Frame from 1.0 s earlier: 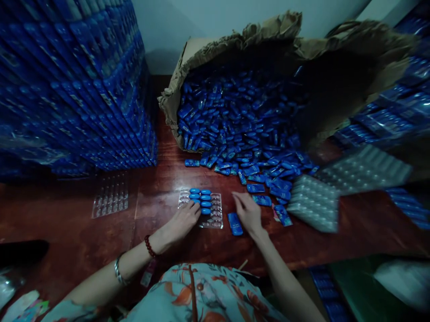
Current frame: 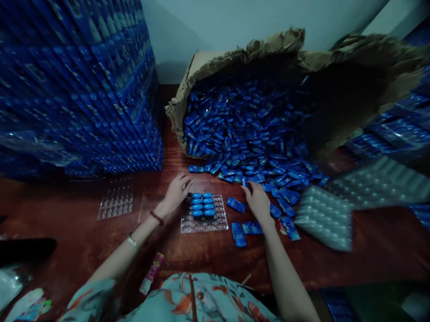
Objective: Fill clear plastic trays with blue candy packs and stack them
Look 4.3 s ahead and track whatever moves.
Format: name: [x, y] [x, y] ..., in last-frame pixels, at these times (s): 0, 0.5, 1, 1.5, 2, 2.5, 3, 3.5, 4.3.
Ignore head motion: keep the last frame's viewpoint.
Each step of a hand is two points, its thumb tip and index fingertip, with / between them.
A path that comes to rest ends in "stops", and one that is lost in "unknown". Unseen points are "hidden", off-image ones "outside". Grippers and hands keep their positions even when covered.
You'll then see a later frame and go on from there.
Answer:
blue candy pack: [196, 169] [187, 177] [191, 225] [199, 223] [199, 219] stops
blue candy pack: [247, 184] [243, 194] [207, 220] [210, 219] stops
blue candy pack: [239, 234] [239, 234] [239, 234] [239, 234] [239, 234] [237, 229] [230, 239] [184, 231] [194, 226]
blue candy pack: [236, 205] [236, 205] [236, 205] [236, 205] [236, 205] [236, 205] [236, 203] [231, 226] [218, 227]
left hand: [195, 183]/[195, 184] [185, 179]/[186, 178] [183, 232]/[189, 224] [194, 229]/[201, 222] [197, 222]/[202, 220] [237, 245]/[245, 241] [226, 257]/[235, 255] [184, 232]/[184, 228] [188, 229]/[197, 223]
right hand: [242, 187]/[246, 182] [241, 197]/[240, 189] [217, 226]/[206, 217] [222, 226]/[208, 220] [212, 227]/[202, 218] [253, 205]/[248, 203] [236, 208]/[235, 199] [234, 220]/[233, 213] [223, 231]/[219, 223]

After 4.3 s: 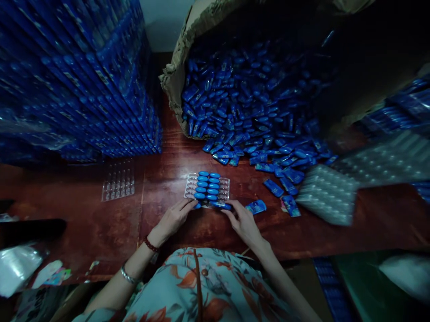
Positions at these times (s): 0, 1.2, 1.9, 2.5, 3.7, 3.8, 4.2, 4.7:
blue candy pack: [221, 206] [212, 204] stops
blue candy pack: hidden [219, 156] [187, 157] [176, 172] [190, 174] stops
blue candy pack: [255, 207] [255, 207] [243, 198] [233, 173] [224, 178] stops
blue candy pack: hidden hidden [218, 160] [218, 160] [220, 159] [222, 157] [202, 150] [180, 184]
blue candy pack: hidden hidden [235, 159] [235, 159] [235, 159] [234, 160] [244, 176] [224, 184]
left hand: [191, 209]/[200, 202] [219, 155]/[219, 155] [190, 159]/[191, 149] [175, 174]/[177, 173] [212, 161]/[214, 157] [220, 161]/[224, 157] [202, 155]/[207, 146] [179, 186]/[177, 178]
right hand: [226, 210]/[222, 203] [252, 204]/[260, 197] [244, 203]/[241, 193] [237, 174]/[235, 173] [239, 157]/[240, 156] [236, 154]/[243, 150] [240, 175]/[243, 169] [231, 188]/[224, 182]

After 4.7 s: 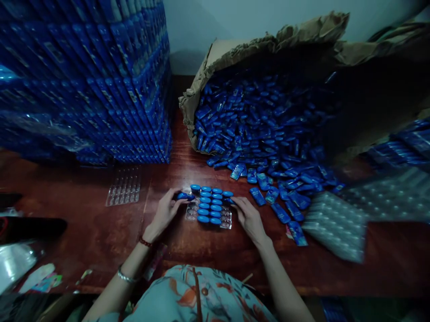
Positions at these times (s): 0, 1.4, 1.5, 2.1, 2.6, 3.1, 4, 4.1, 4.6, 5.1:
blue candy pack: [185, 196] [196, 194] stops
blue candy pack: hidden [217, 160] [223, 158] [175, 180] [193, 202] stops
blue candy pack: hidden [235, 169] [237, 174] [235, 211] [228, 206] stops
blue candy pack: hidden hidden hidden hidden hidden hidden [171, 179] [161, 190] [187, 208] [192, 207]
blue candy pack: hidden hidden hidden hidden hidden hidden [239, 216] [242, 213] [228, 212] [228, 213]
left hand: [183, 198]/[182, 190] [218, 166]/[218, 165] [223, 164]/[224, 163] [173, 179]/[171, 174] [188, 204]/[195, 201] [194, 203]/[200, 200] [173, 181]/[172, 178] [163, 193]/[163, 189] [183, 211]/[188, 206] [186, 210]/[195, 205]
right hand: [235, 206]/[228, 198] [232, 171]/[238, 164] [231, 177]/[237, 169] [242, 216]/[239, 211] [234, 209]/[223, 208] [235, 209]/[229, 199] [246, 218]/[247, 214] [245, 216]/[245, 211] [233, 217]/[226, 216] [231, 215]/[225, 214]

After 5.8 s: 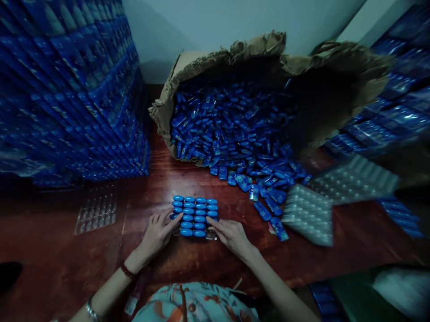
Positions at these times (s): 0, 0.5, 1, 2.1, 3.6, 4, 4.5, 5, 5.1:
blue candy pack: hidden hidden [189, 179] [153, 192] [169, 231] stops
blue candy pack: hidden hidden [224, 188] [232, 234] [209, 230] stops
blue candy pack: hidden hidden hidden [179, 178] [179, 176] [155, 186] [149, 243] [164, 239] [166, 237]
blue candy pack: hidden hidden hidden [192, 183] [188, 181] [242, 191] [223, 244] [206, 244] [206, 241]
left hand: [170, 224]/[181, 215] [212, 169]/[217, 158] [190, 187]/[192, 172] [155, 189]/[154, 181] [179, 179]/[182, 171] [160, 192]/[161, 184] [149, 242]/[147, 231] [162, 242]/[173, 233] [164, 239]/[174, 232]
right hand: [215, 227]/[207, 217] [229, 172]/[235, 164] [220, 184]/[217, 181] [236, 230]/[236, 221] [195, 184]/[185, 184] [235, 191]/[233, 183] [227, 241]/[227, 232] [215, 246]/[207, 237] [216, 245]/[207, 235]

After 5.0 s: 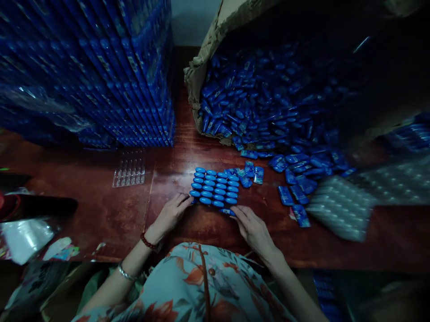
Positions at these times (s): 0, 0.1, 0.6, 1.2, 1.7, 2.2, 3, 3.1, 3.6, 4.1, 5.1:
clear plastic tray: [214, 191] [214, 191] [214, 191] [224, 187] [216, 180] [212, 178] [212, 177] [212, 176] [202, 173] [162, 171] [125, 168]
clear plastic tray: [129, 168] [129, 168] [129, 168] [129, 168] [129, 168] [129, 168] [129, 168] [129, 168] [129, 168] [116, 180] [187, 196]
left hand: [187, 204]/[196, 199] [188, 202]/[197, 198] [194, 207]/[200, 206] [212, 189]/[207, 169] [199, 167]/[202, 160] [193, 198]/[195, 189] [190, 192]/[196, 191] [190, 191]/[195, 191] [190, 179]/[183, 162] [117, 183]/[100, 180] [180, 205]/[171, 193]
right hand: [236, 216]/[229, 207] [237, 216]/[229, 206] [238, 212]/[227, 209] [228, 190]/[235, 171] [226, 177]/[224, 163] [226, 185]/[225, 172] [225, 183]/[223, 170] [224, 183]/[224, 170] [215, 171]/[214, 161] [173, 167]/[174, 158] [220, 146]/[219, 142]

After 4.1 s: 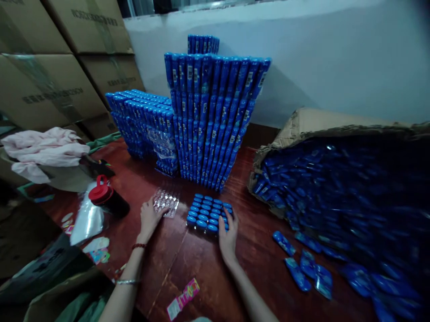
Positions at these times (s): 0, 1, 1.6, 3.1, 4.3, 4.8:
clear plastic tray: [209, 216] [181, 197] stops
clear plastic tray: [165, 203] [226, 259] [247, 261] [230, 271] [246, 302] [246, 314]
blue candy pack: hidden hidden hidden [300, 293] [260, 282] [260, 292]
left hand: [166, 206]/[155, 197] [218, 265]/[208, 243] [265, 224]/[264, 207] [219, 264]/[225, 253] [242, 320]/[249, 289] [238, 283]/[245, 270]
right hand: [221, 217]/[223, 207] [277, 218]/[274, 211] [370, 222]/[387, 224] [292, 281]/[284, 265] [281, 301]/[263, 277] [263, 277]/[254, 270]

